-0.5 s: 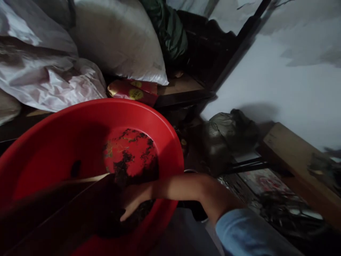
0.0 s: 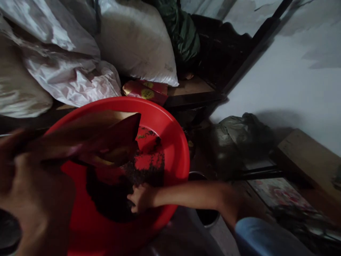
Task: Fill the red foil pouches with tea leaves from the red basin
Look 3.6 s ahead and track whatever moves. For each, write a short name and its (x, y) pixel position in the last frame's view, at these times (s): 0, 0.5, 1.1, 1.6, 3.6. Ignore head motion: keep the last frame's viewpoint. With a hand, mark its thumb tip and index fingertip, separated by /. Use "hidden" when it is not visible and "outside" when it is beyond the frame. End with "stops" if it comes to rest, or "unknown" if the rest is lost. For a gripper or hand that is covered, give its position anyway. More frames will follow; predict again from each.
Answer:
right hand: (126, 215)/(127, 201) (133, 222)/(133, 215) (106, 156)/(99, 152) (139, 184)/(143, 173) unknown

